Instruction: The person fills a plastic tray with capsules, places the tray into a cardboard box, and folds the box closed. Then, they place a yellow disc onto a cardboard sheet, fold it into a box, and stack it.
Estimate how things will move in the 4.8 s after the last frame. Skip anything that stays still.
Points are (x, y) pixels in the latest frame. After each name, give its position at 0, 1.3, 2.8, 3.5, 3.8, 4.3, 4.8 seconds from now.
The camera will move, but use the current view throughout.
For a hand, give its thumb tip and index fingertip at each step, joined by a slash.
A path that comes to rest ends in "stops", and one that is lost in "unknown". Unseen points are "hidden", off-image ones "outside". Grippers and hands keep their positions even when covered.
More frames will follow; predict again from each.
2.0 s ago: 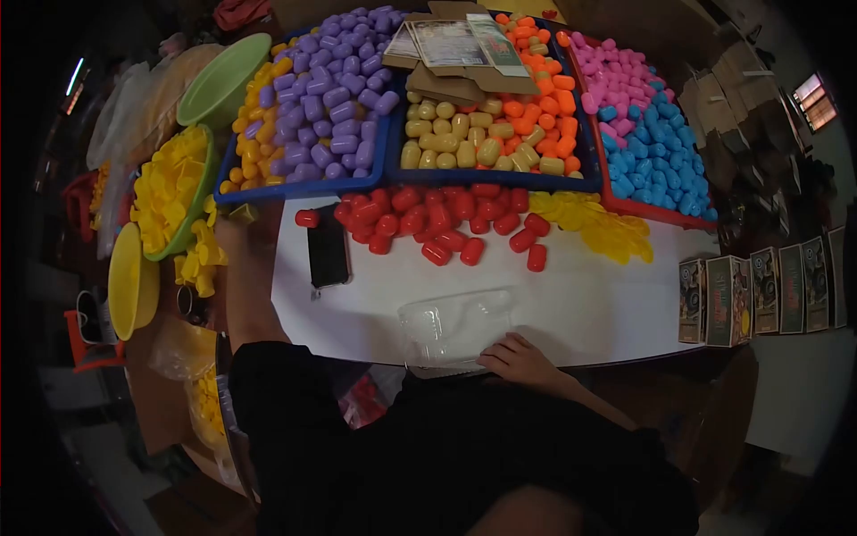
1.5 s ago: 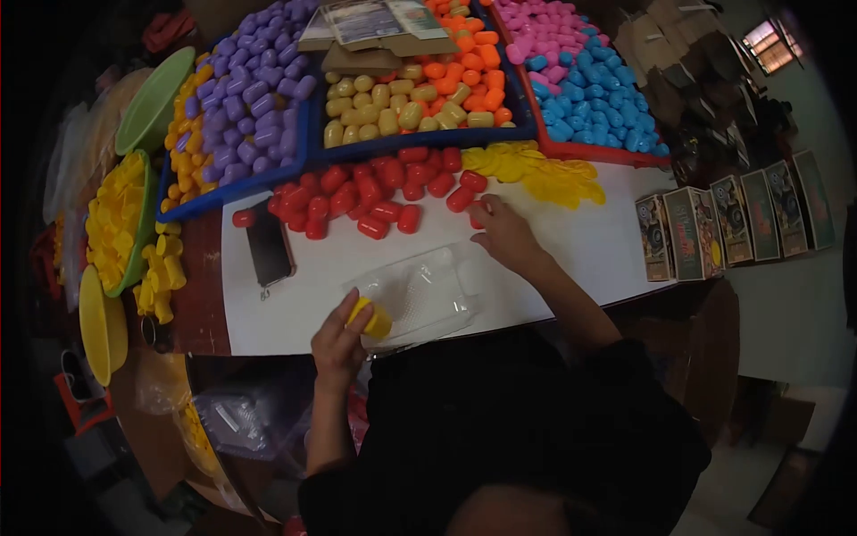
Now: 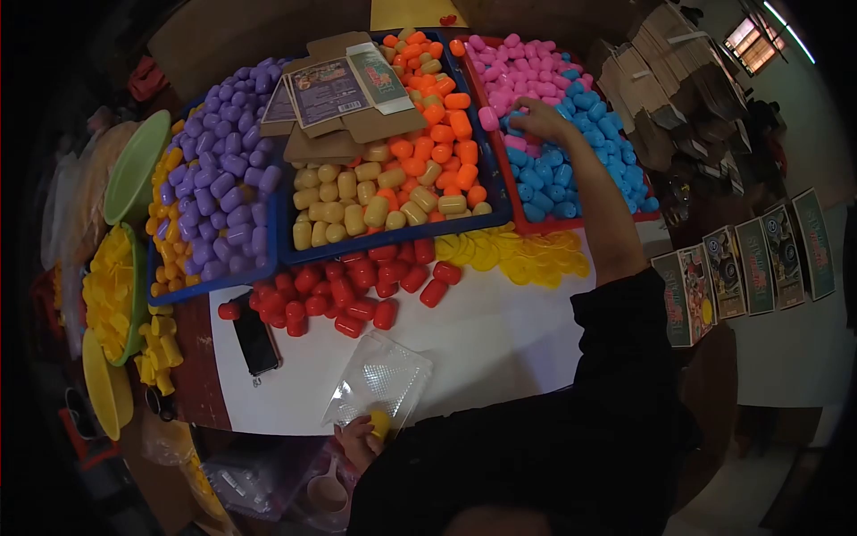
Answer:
clear plastic tray: (379, 385) (377, 401) (389, 389) stops
yellow plastic chute piece: (379, 422) (354, 436) (371, 424) stops
red capsule: hidden (414, 427) (413, 407) (410, 414) stops
blue capsule: hidden (390, 439) (388, 403) stops
pink capsule: hidden (375, 434) (388, 421) stops
left hand: (368, 431)/(368, 426) (357, 420)/(353, 418) (371, 407)/(371, 400) (365, 408)/(366, 401) (360, 411)/(362, 400) (210, 304)/(188, 293) (174, 251)/(175, 248)
right hand: (510, 124)/(512, 113) (409, 436)/(378, 411) (418, 408)/(401, 374) (423, 414)/(424, 387) (423, 415)/(420, 384) (449, 403)/(442, 373) (461, 356)/(451, 324)

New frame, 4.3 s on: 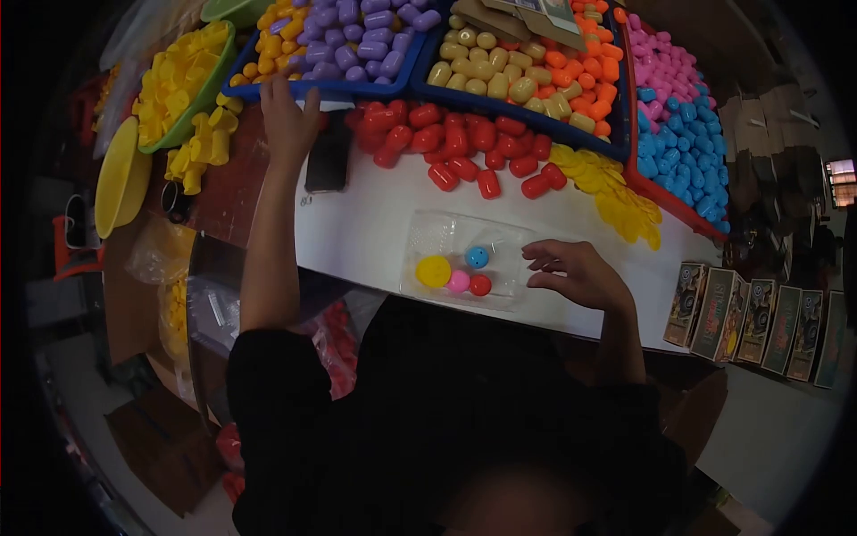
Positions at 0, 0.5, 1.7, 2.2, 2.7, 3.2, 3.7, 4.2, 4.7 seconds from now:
yellow capsule: hidden hidden (391, 118) (498, 248) (488, 244) (479, 239) stops
purple capsule: hidden hidden (357, 162) (444, 221) (513, 272) (483, 262) stops
beige capsule: hidden hidden (561, 103) (561, 181) (553, 279) (504, 268) stops
printed cardboard box: (536, 13) (536, 13) hidden hidden hidden hidden outside (600, 23) (677, 268)
left hand: (315, 89)/(296, 70) (286, 43)/(286, 44) (385, 120)/(389, 92) (491, 252)/(504, 232) (511, 285)/(518, 262) (462, 182)/(458, 175) (474, 169)/(473, 159) (577, 80)/(541, 29) (612, 267)/(643, 202)
right hand: (527, 284)/(527, 256) (559, 242)/(561, 209) (558, 84)/(573, 66) (504, 300)/(511, 279) (549, 280)/(548, 266) (529, 270)/(547, 229) (537, 17)/(575, 16) (634, 97)/(653, 81) (684, 265)/(709, 243)

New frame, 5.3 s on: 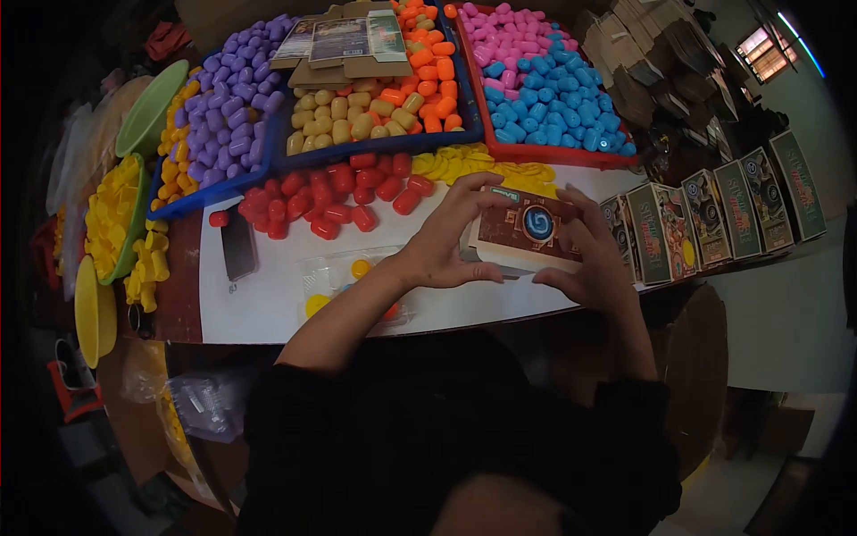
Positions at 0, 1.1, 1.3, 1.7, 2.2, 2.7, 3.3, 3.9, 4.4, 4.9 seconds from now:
red capsule: (391, 312) hidden hidden hidden (365, 309) (368, 309) (372, 309) hidden hidden hidden
orange capsule: (386, 307) (386, 307) (386, 307) (386, 307) (386, 303) hidden hidden hidden (437, 280) (437, 280)
beige capsule: (391, 284) (391, 284) (391, 284) (391, 284) (392, 282) hidden hidden hidden (448, 259) (448, 259)
printed cardboard box: (528, 230) (549, 220) (520, 250) (522, 257) (465, 276) (416, 276) (416, 273) (398, 288) (400, 279) (403, 272)
left hand: (503, 285)/(506, 197) (463, 243)/(441, 180) (466, 289)/(488, 282) (386, 328)/(411, 238) (346, 328)/(364, 245) (345, 318)/(331, 248) (314, 306)/(321, 303) (349, 267)/(377, 282) (374, 333)/(380, 290) (384, 325)/(387, 278)
right hand: (536, 276)/(563, 238) (603, 254)/(611, 219) (594, 276)/(607, 253) (479, 296)/(483, 287) (430, 308)/(429, 310) (374, 317)/(373, 309) (375, 317)/(376, 310) (407, 320)/(400, 283) (463, 166)/(460, 159) (457, 173)/(460, 168)

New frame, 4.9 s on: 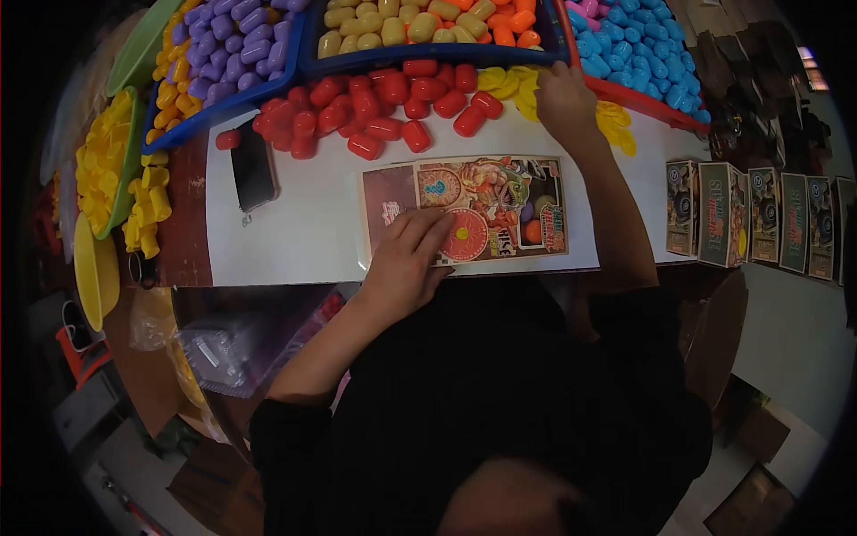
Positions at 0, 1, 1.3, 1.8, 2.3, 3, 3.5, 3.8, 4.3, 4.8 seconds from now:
printed cardboard box: (471, 210) (469, 215) (468, 218) (468, 216) (528, 209) (581, 253) (577, 241) (575, 237) (526, 183) (752, 200)
yellow disc: hidden (460, 235) (464, 248) (466, 249) (606, 284) (679, 242) hidden hidden hidden (776, 192)
left hand: (440, 271)/(453, 218) (445, 260)/(449, 192) (438, 247)/(438, 226) (440, 238)/(437, 213) (468, 167)/(446, 99) (561, 301)/(601, 231) (563, 299)/(606, 223) (551, 282)/(569, 268) (238, 276)/(192, 268) (232, 369)/(232, 372)
right hand: (534, 98)/(538, 93) (472, 254)/(473, 226) (481, 252)/(475, 234) (489, 242)/(481, 228) (542, 287)/(568, 257) (612, 297)/(624, 245) (582, 299)/(620, 227) (590, 291)/(604, 280) (573, 261)/(618, 209) (746, 242)/(762, 228)

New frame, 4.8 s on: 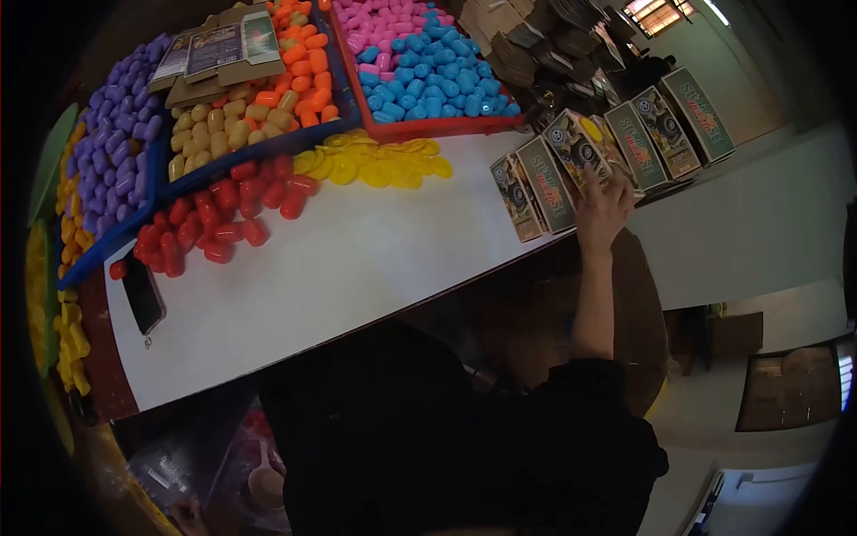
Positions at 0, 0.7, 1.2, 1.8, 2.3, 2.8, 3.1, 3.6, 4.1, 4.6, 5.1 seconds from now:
clear plastic tray: hidden hidden (146, 391) (288, 312) (282, 319) (289, 316) (288, 314) (286, 308) (279, 303) stops
yellow plastic chute piece: hidden hidden hidden hidden hidden hidden (90, 316) (107, 281) (245, 332) stops
left hand: (185, 493)/(188, 497) (184, 505)/(187, 511) (163, 450)/(176, 451) (80, 326)/(71, 366) (91, 332)/(83, 358) (100, 328)/(87, 334) (82, 309)/(72, 316) (108, 289)/(101, 278) (244, 355)/(250, 334) (245, 336)/(235, 331) (243, 336)/(240, 331)
right hand: (585, 190)/(592, 167) (500, 193)/(511, 177) (279, 372)/(252, 351) (297, 353)/(286, 348) (294, 358)/(283, 354) (298, 359)/(291, 353) (300, 355)/(289, 350) (292, 357)/(284, 342) (282, 352)/(279, 335) (250, 242)/(247, 215) (376, 66)/(385, 56)

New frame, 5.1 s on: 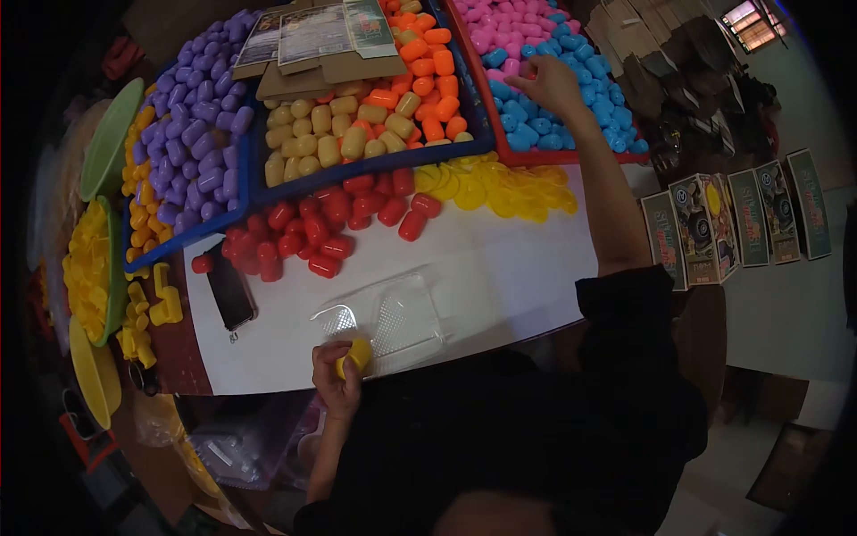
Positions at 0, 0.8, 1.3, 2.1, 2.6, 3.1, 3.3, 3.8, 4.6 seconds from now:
pink capsule: hidden (518, 60) (400, 338) stops
yellow capsule: hidden hidden hidden hidden (134, 251) (244, 301) (308, 319) (373, 337) (373, 337)
purple capsule: hidden hidden hidden hidden (146, 276) (244, 330) (276, 336) (321, 307) (361, 303)
orange capsule: hidden hidden hidden hidden hidden hidden (452, 173) (417, 315) (418, 319)
beige capsule: hidden hidden hidden hidden hidden hidden (417, 179) (396, 327) (396, 327)
left hand: (348, 357)/(345, 351) (346, 355)/(342, 349) (346, 352)/(338, 346) (180, 197)/(174, 186) (127, 260)/(133, 244) (218, 307)/(225, 285) (310, 329)/(295, 305) (324, 300)/(328, 281) (373, 315)/(355, 288)
right hand: (512, 82)/(522, 71) (498, 78)/(500, 56) (397, 347)/(371, 337) (440, 260)/(420, 225) (436, 103)/(427, 80) (410, 105)/(408, 93) (412, 194)/(417, 160) (423, 335)/(400, 299) (419, 320)/(422, 304)

